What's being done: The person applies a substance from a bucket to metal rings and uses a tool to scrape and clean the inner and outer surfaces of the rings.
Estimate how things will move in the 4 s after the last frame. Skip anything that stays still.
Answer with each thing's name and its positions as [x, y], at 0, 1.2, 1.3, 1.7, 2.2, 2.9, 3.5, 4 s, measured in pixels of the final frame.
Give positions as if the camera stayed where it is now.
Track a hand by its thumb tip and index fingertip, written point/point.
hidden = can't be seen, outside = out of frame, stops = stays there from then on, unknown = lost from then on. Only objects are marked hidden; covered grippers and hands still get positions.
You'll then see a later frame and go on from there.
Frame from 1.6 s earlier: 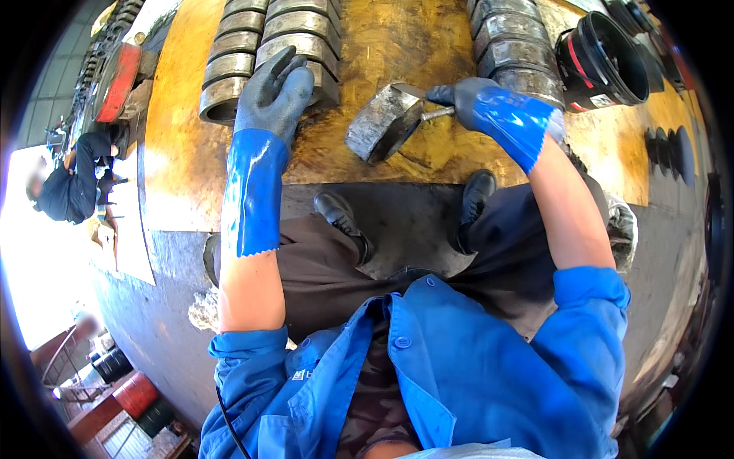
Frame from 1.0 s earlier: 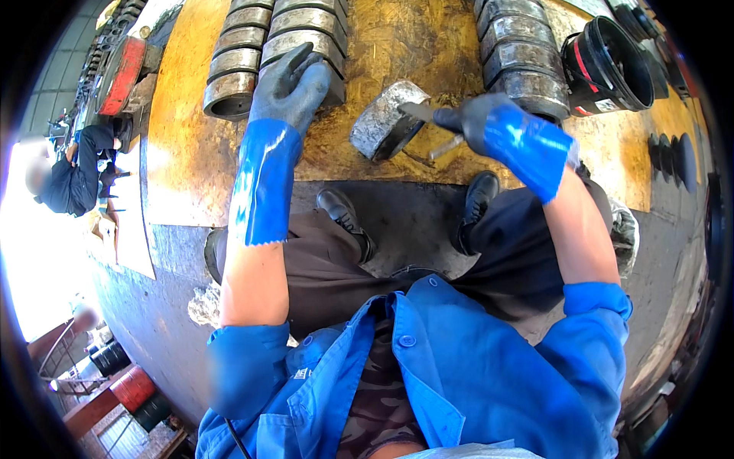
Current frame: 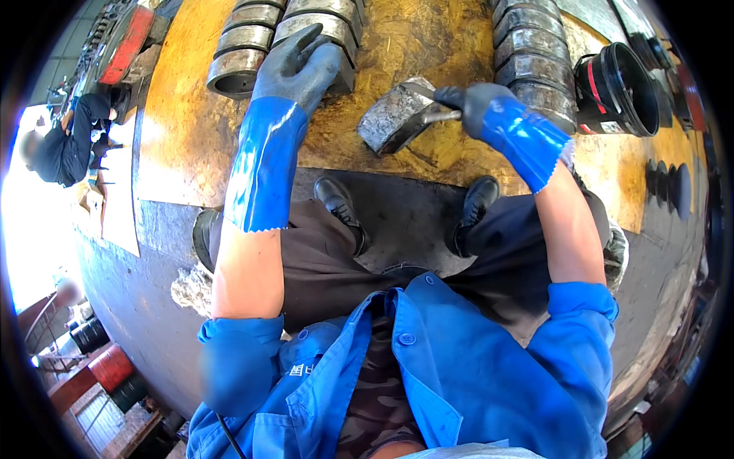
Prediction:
flat metal scraper with T-handle: [444, 98] [424, 115] [432, 122] [423, 132] [408, 148] [402, 165] [400, 167] [395, 158]
left hand: [337, 52]/[321, 32] [322, 45]/[319, 42] [332, 47]/[329, 44] [343, 44]/[329, 31] [347, 49]/[337, 38] [313, 45]/[301, 34] [261, 60]/[265, 51] [270, 51]/[269, 42]
right hand: [471, 111]/[446, 101] [455, 121]/[428, 112] [445, 125]/[430, 119] [423, 135]/[444, 136] [421, 156]/[434, 151] [425, 184]/[420, 171] [410, 178]/[410, 172] [413, 161]/[402, 156]

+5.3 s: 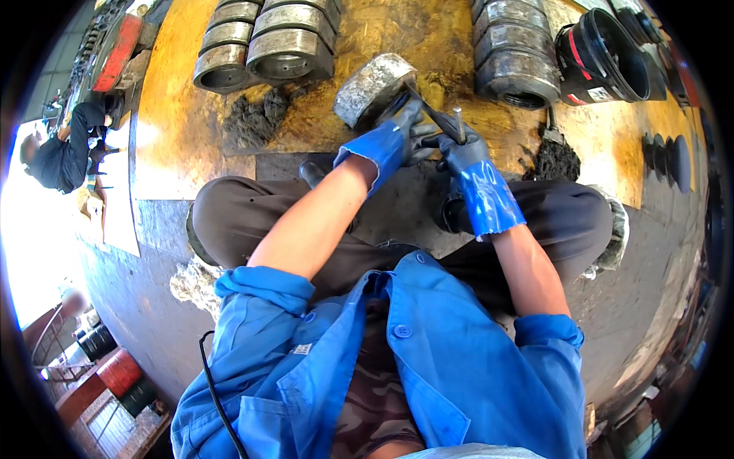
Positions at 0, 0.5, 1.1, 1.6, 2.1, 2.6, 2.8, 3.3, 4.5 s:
flat metal scraper with T-handle: [436, 116] [422, 137] [461, 108] [455, 93] [452, 86] [438, 99] [445, 80] [437, 93] [415, 111]
left hand: [417, 101]/[430, 116] [425, 108]/[428, 111] [440, 92]/[448, 97] [434, 85]/[447, 90] [429, 78]/[441, 84] [412, 95]/[427, 96] [417, 76]/[432, 79] [413, 90]/[426, 90] [393, 110]/[406, 103]
right hand: [440, 139]/[434, 122] [432, 170]/[426, 147] [492, 123]/[479, 109] [480, 97]/[480, 100] [483, 90]/[477, 89] [465, 100]/[457, 94] [476, 86]/[468, 81] [467, 94]/[458, 88] [443, 119]/[431, 110]

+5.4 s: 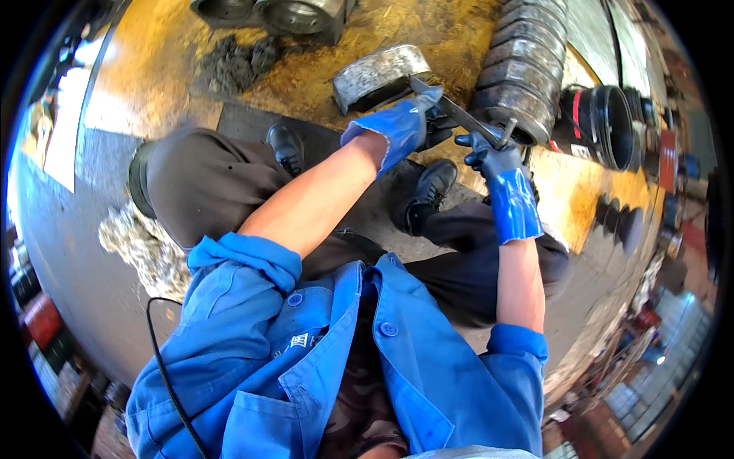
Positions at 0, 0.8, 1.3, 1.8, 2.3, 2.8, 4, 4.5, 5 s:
metal ring with a pointed corner: [381, 78] [382, 74] [376, 69] [356, 59] [356, 58] [354, 57] [362, 63] [370, 62] [373, 63]
flat metal scraper with T-handle: [459, 114] [427, 115] [420, 106] [406, 93] [398, 97] [401, 95] [400, 110] [377, 119] [366, 120]
left hand: [437, 92]/[446, 102] [373, 57]/[366, 42] [363, 46]/[358, 33] [342, 19]/[341, 20] [338, 18]/[340, 21] [336, 17]/[336, 19] [344, 23]/[345, 21] stops
right hand: [472, 132]/[467, 129] [425, 143]/[427, 123] [408, 125]/[423, 103] [401, 113]/[408, 92] [387, 108]/[395, 97] [387, 97]/[390, 95] [396, 112]/[386, 109] [373, 122]/[362, 123] [357, 123]/[345, 126]

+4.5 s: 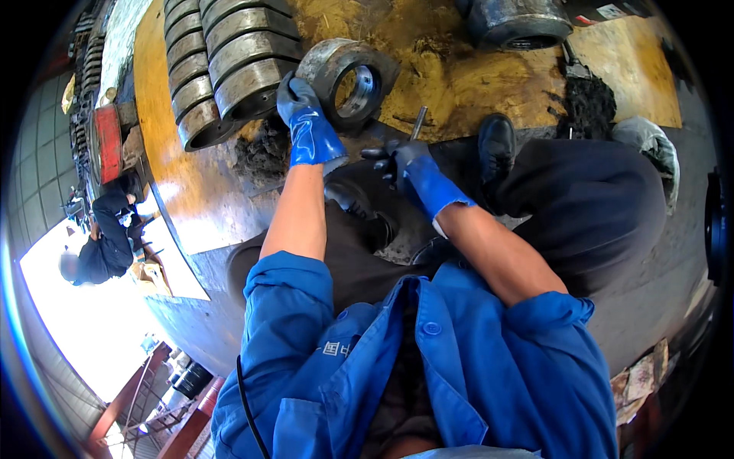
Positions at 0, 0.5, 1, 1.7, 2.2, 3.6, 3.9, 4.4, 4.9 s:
flat metal scraper with T-handle: [388, 135] [379, 144] [376, 134] [378, 123] [414, 68] [444, 47] [422, 55] [344, 32] [302, 72]
left hand: [294, 79]/[290, 74] [295, 80]/[291, 75] [289, 81]/[285, 76] [294, 79]/[289, 74] [294, 78]/[288, 73] [294, 88]/[280, 88] [287, 100]/[293, 104] [248, 71]/[230, 74] [309, 111]/[309, 73]
right hand: [385, 142]/[377, 149] [374, 153]/[365, 162] [382, 150]/[375, 147] [402, 126]/[388, 124] [445, 73]/[427, 69] [480, 66]/[473, 54] [459, 70]/[445, 52] [379, 35]/[373, 24] [315, 95]/[313, 68]

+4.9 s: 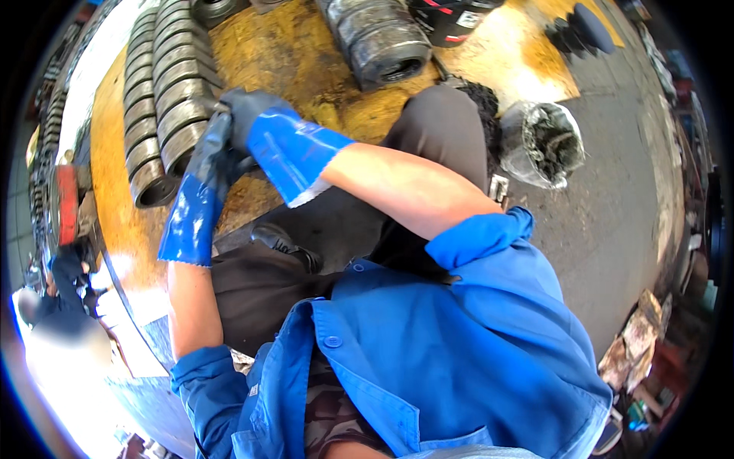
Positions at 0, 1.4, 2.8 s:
flat metal scraper with T-handle: [222, 111] [206, 137] [205, 142]
left hand: [225, 132]/[228, 116] [200, 127]/[204, 111] [186, 147]/[185, 136]
right hand: [230, 126]/[230, 110] outside [446, 77]/[449, 80]

